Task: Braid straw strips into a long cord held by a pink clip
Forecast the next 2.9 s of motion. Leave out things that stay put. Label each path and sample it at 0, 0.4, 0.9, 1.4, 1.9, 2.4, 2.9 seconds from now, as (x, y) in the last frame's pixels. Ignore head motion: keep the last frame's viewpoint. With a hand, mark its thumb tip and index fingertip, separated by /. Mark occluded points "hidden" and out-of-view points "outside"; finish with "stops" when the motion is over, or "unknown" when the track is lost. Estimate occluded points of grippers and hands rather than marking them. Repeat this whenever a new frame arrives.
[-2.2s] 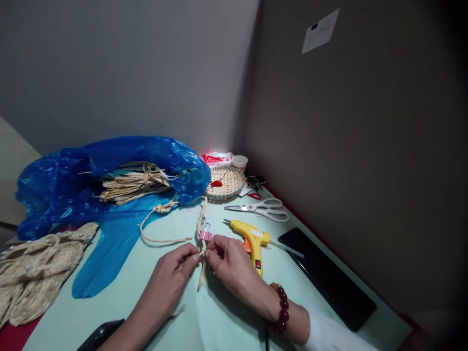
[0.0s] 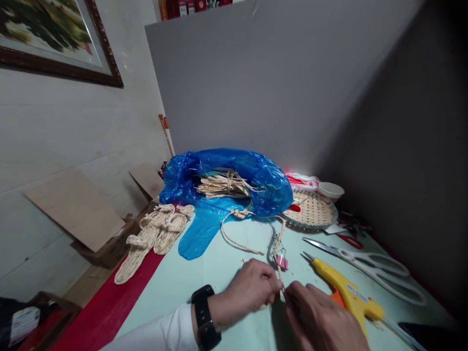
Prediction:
braided straw cord: (278, 241) (280, 240) (283, 242) (283, 242) (284, 242) (283, 249) (283, 244)
left hand: (282, 287)/(277, 295) (287, 287)/(277, 291) (290, 289)/(281, 296) (280, 290)/(270, 301) (284, 314)/(287, 332) (279, 285)/(274, 295) (290, 288)/(287, 294)
right hand: (290, 302)/(290, 309) (282, 312)/(269, 308) (289, 292)/(287, 293) (288, 287)/(287, 296) (290, 295)/(289, 302) (291, 290)/(292, 297) (289, 282)/(286, 292)

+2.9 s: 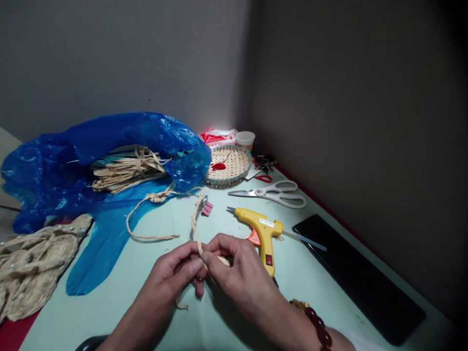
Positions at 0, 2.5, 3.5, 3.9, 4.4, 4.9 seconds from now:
braided straw cord: (195, 214) (190, 208) (192, 209) (194, 207) (196, 204) (197, 202)
pink binder clip: (207, 208) (200, 225) (190, 219) stops
left hand: (206, 258)/(207, 263) (188, 235)/(194, 235) (190, 227)/(189, 235) (191, 229)/(190, 236) (192, 227)/(195, 233) (192, 229)/(196, 235)
right hand: (203, 253)/(200, 267) (203, 223)/(208, 220) (189, 218)/(200, 218) (192, 207)/(195, 209) (192, 207)/(195, 210) (190, 207)/(190, 213)

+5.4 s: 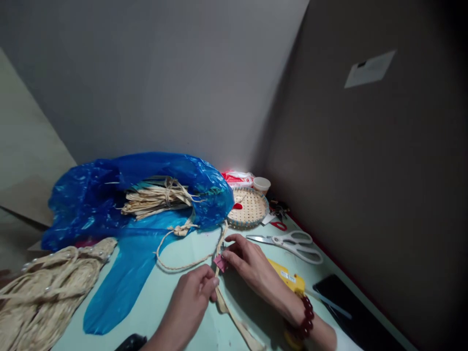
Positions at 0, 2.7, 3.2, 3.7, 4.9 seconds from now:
braided straw cord: (219, 244) (239, 258) stops
pink binder clip: (220, 261) hidden hidden (224, 271) (224, 271)
tied bundle of straw: (158, 198) (143, 200) hidden hidden (156, 210)
long straw strip: hidden hidden (139, 205) (140, 271) (239, 307)
right hand: (225, 250)/(223, 246) (148, 213)/(141, 219) (147, 216)/(140, 225) (168, 217)/(165, 220) (241, 281)/(239, 274)

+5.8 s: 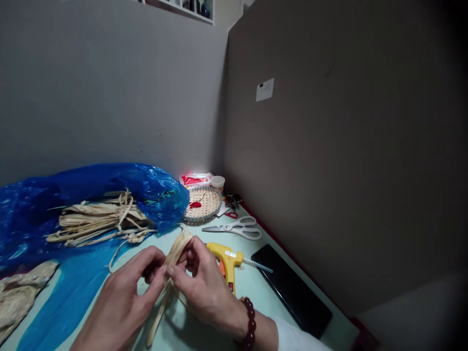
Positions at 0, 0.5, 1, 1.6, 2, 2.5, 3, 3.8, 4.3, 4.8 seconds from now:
tied bundle of straw: (101, 221) (101, 221) (101, 221) (101, 221) (101, 221) (101, 221) (101, 221) (101, 221) (90, 220) (87, 219)
long straw strip: (167, 276) (163, 277) (179, 249) (249, 204) hidden hidden hidden (202, 233) stops
thin straw strip: hidden hidden (143, 233) (97, 246) (115, 244) (195, 261) (246, 247) (237, 238) stops
left hand: (171, 266)/(164, 274) (159, 260)/(152, 268) (123, 247)/(121, 243) (86, 236)/(92, 242) (122, 242)/(137, 265) (176, 282)/(179, 314) (136, 313)/(132, 350) (139, 268)/(143, 280) unknown
right hand: (168, 271)/(175, 258) (164, 283)/(170, 267) (196, 237)/(194, 247) (249, 214)/(250, 220) (212, 244)/(205, 231) (206, 239)/(196, 252) (246, 211)/(237, 216) (204, 205)/(197, 211) (127, 229)/(132, 222) (129, 221)/(121, 217)

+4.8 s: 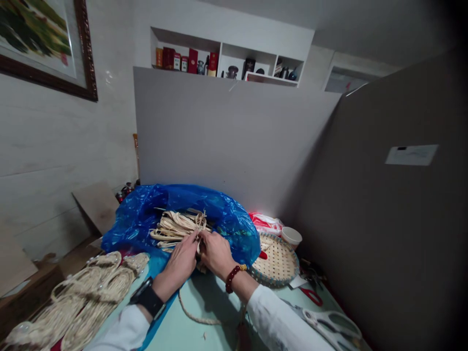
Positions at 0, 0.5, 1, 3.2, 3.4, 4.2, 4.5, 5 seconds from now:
tied bundle of straw: (180, 229) (189, 224) (184, 227) stops
wide tapered straw strip: hidden (223, 230) (236, 230) hidden outside outside outside outside
left hand: (195, 251)/(204, 241) (211, 245)/(211, 234) (217, 240)/(216, 232) unknown
right hand: (206, 245)/(200, 238) (228, 228)/(220, 231) (238, 230)/(229, 238) unknown

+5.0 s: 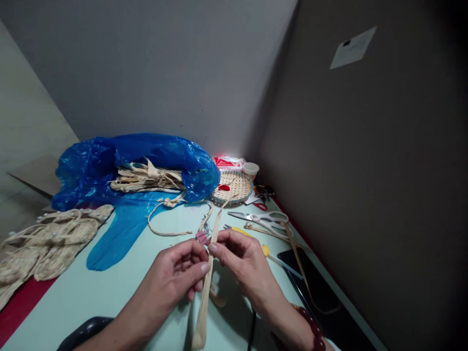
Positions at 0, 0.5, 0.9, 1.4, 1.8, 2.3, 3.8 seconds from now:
wide tapered straw strip: (210, 263) (204, 262) (203, 266) (201, 255) (203, 257) (200, 257) (154, 210)
left hand: (217, 261)/(207, 268) (209, 255)/(204, 263) (212, 259)/(206, 261) (206, 246)/(198, 249) (205, 246)/(203, 253) (210, 251)/(205, 260) (163, 211)/(156, 210)
right hand: (208, 246)/(209, 251) (206, 247)/(213, 253) (203, 248)/(212, 256) (204, 248)/(212, 246) (209, 248)/(213, 245) (203, 250)/(211, 254) (298, 216)/(298, 220)

